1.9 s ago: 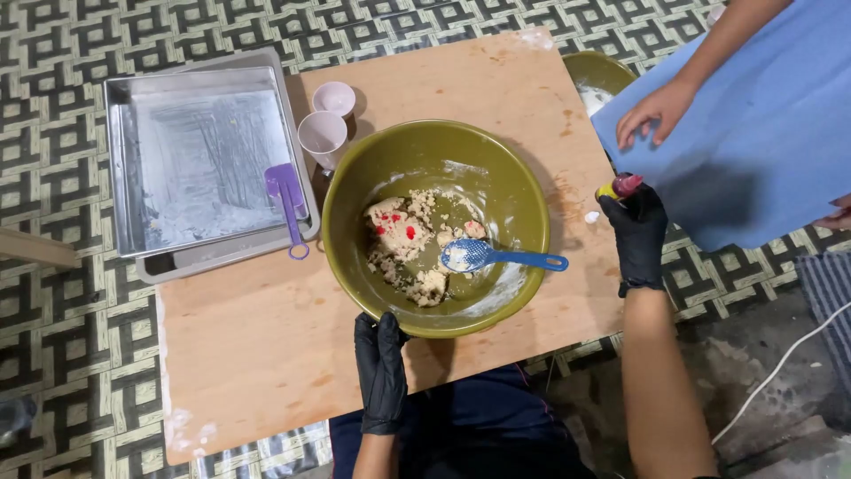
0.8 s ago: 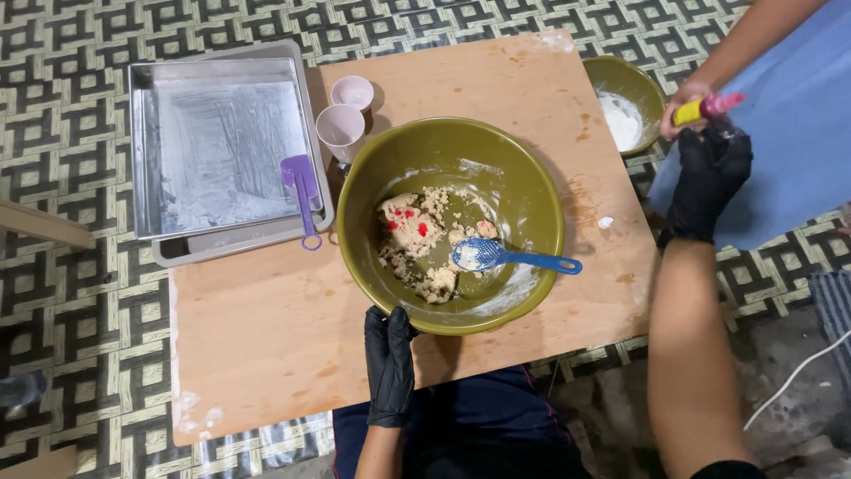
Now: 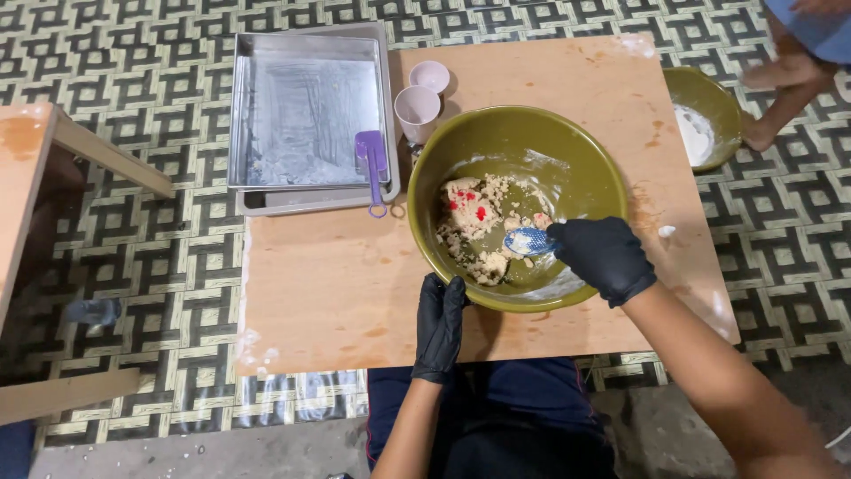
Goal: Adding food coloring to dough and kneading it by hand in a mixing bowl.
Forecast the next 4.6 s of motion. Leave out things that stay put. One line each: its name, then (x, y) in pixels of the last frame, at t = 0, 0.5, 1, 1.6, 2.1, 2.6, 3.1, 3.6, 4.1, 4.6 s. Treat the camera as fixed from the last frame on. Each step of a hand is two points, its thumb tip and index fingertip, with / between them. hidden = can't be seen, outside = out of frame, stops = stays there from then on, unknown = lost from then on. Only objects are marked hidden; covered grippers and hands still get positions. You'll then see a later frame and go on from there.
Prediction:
blue plastic rice paddle: (545, 241) (541, 182) (552, 204) (521, 223) (501, 248) (481, 273) (499, 219) (484, 221) (473, 230) (483, 222)
purple spatula: (372, 170) (372, 170) (372, 170) (372, 170) (372, 170) (372, 170) (374, 143) (354, 140) (432, 119) (508, 248)
left hand: (458, 277)/(456, 274) (459, 278)/(459, 280) (458, 279)/(463, 279) (507, 290)/(506, 249) (496, 278)/(499, 252) (490, 270)/(489, 262) (472, 241)/(465, 241) (455, 243)/(448, 236) (460, 274)/(455, 241) (449, 282)/(456, 243)
right hand: (556, 254)/(549, 233) (559, 191)/(555, 183) (590, 216)/(563, 197) (526, 263)/(531, 236) (512, 334)/(509, 303) (410, 203)/(410, 147) (383, 160)/(381, 159) (361, 182)/(356, 143) (460, 163)/(466, 112) (560, 302)/(549, 276)

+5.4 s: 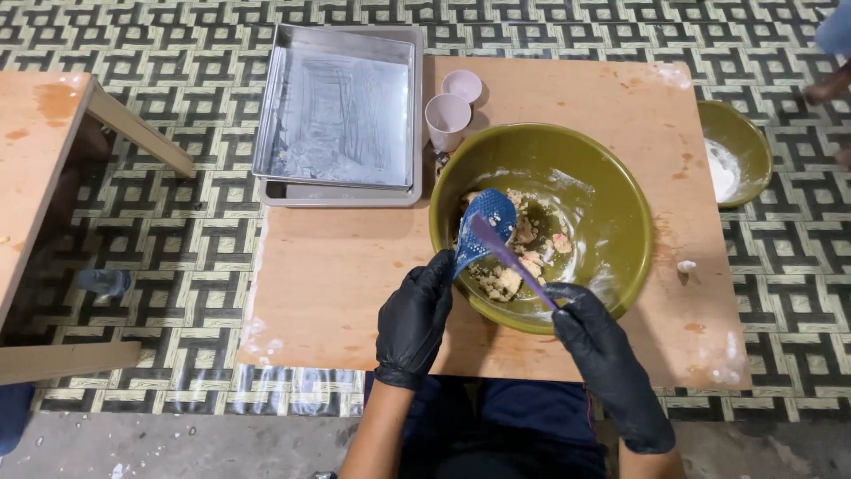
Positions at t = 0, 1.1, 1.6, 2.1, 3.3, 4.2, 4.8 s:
blue plastic rice paddle: (472, 243) (468, 229) (473, 231) (474, 233) (483, 240) (502, 245) (491, 242)
purple spatula: (511, 259) (534, 266) (546, 260) (556, 264) (544, 275) (515, 274) (536, 263)
left hand: (448, 288)/(447, 253) (442, 281)/(440, 244) (455, 279)/(444, 245) (453, 284)/(449, 259) (457, 291)/(451, 269) (474, 294)/(486, 277) (472, 290)/(478, 275)
right hand: (557, 318)/(548, 298) (579, 327)/(570, 305) (591, 326)/(584, 304) (600, 342)/(600, 310) (574, 337)/(573, 305) (550, 333)/(551, 306) (567, 321)/(566, 297)

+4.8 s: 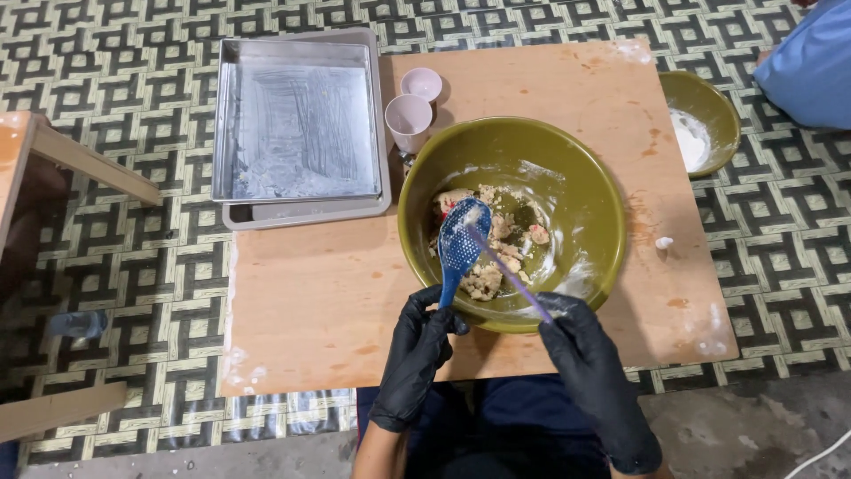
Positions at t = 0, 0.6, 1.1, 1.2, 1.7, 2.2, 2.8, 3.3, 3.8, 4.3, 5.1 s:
blue plastic rice paddle: (455, 261) (451, 261) (451, 261) (461, 265) (464, 234) (419, 236) (332, 192) (340, 185) stops
purple spatula: (507, 271) (513, 266) (517, 258) (497, 261) (467, 283) (424, 283) (349, 198) (353, 178) stops
left hand: (443, 309)/(449, 291) (445, 311)/(450, 292) (444, 313)/(448, 291) (457, 314)/(460, 295) (468, 315)/(458, 290) (428, 297)/(415, 285) (352, 199)/(354, 204) (349, 210)/(320, 196) (329, 271)/(271, 253) (435, 283)/(388, 243) (452, 284)/(403, 250)
right hand: (544, 327)/(540, 303) (546, 323)/(548, 298) (548, 323)/(552, 293) (516, 336)/(520, 293) (489, 358)/(480, 314) (506, 355)/(503, 315) (634, 321)/(646, 290) (620, 323)/(639, 286) outside/(840, 350) unknown

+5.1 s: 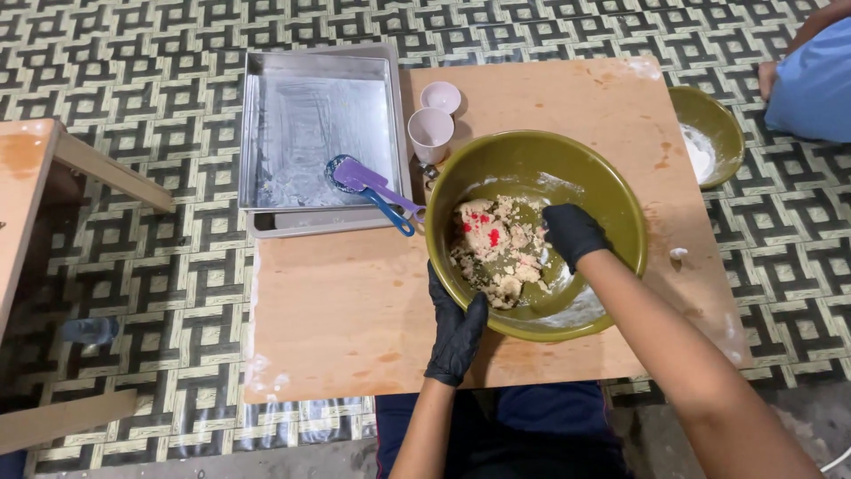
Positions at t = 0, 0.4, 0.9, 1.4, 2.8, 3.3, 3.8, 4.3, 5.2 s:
crumbly dough with red coloring: (492, 247) (491, 244) (494, 246) (492, 241) (484, 238) (492, 238) (507, 275) (506, 286) (509, 290)
right hand: (547, 239)/(545, 225) (514, 248)/(513, 229) (529, 277)/(524, 246) (522, 236)/(521, 217) (505, 288)/(497, 274) (489, 284)/(471, 265) (484, 249)/(471, 214) (487, 264)/(483, 252) (493, 275)/(487, 265)

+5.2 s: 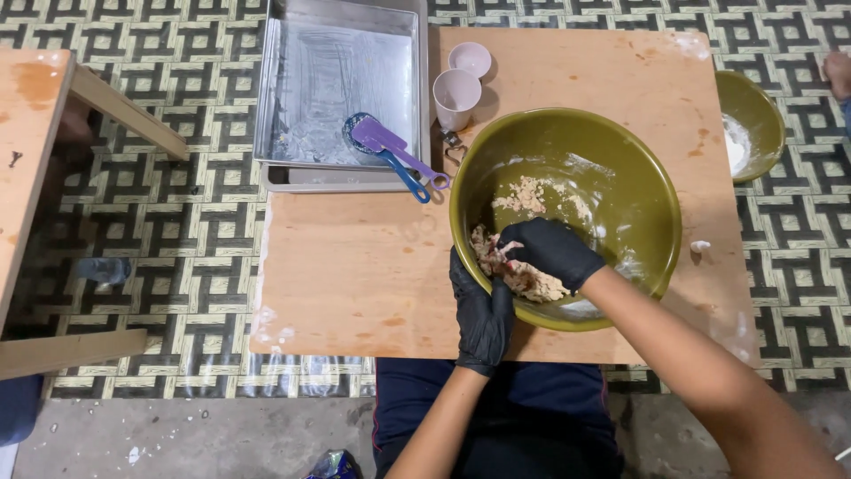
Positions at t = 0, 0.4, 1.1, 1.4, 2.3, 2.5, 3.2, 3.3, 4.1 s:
crumbly dough with red coloring: (519, 270) (523, 264) (520, 259) (501, 249) (527, 263) (527, 263) (517, 263) (514, 266) (525, 275)
left hand: (497, 262)/(450, 234) (496, 269)/(450, 237) (495, 271)/(449, 238) (496, 268)/(450, 237) (496, 268)/(454, 234) (495, 269)/(454, 236) (481, 268)/(447, 232) stops
right hand: (502, 253)/(498, 242) (521, 240)/(512, 217) (503, 220)/(504, 210) (491, 264)/(483, 248) (534, 281)/(532, 268) (521, 260)/(523, 234) (505, 266)/(501, 238) (505, 269)/(503, 246) (516, 259)/(507, 241)

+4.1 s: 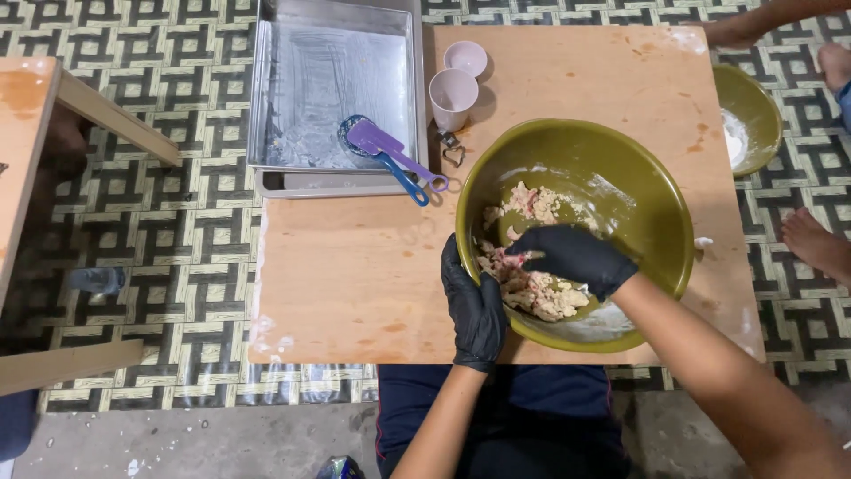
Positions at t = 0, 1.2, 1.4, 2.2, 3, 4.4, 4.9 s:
crumbly dough with red coloring: (529, 279) (528, 297) (531, 288) (533, 275) (526, 271) (524, 263) (500, 249)
right hand: (520, 263)/(510, 245) (489, 261)/(489, 261) (496, 245)/(484, 230) (493, 247)/(496, 219) (507, 257)/(494, 210) (521, 247)/(524, 233) (509, 304)/(507, 287)

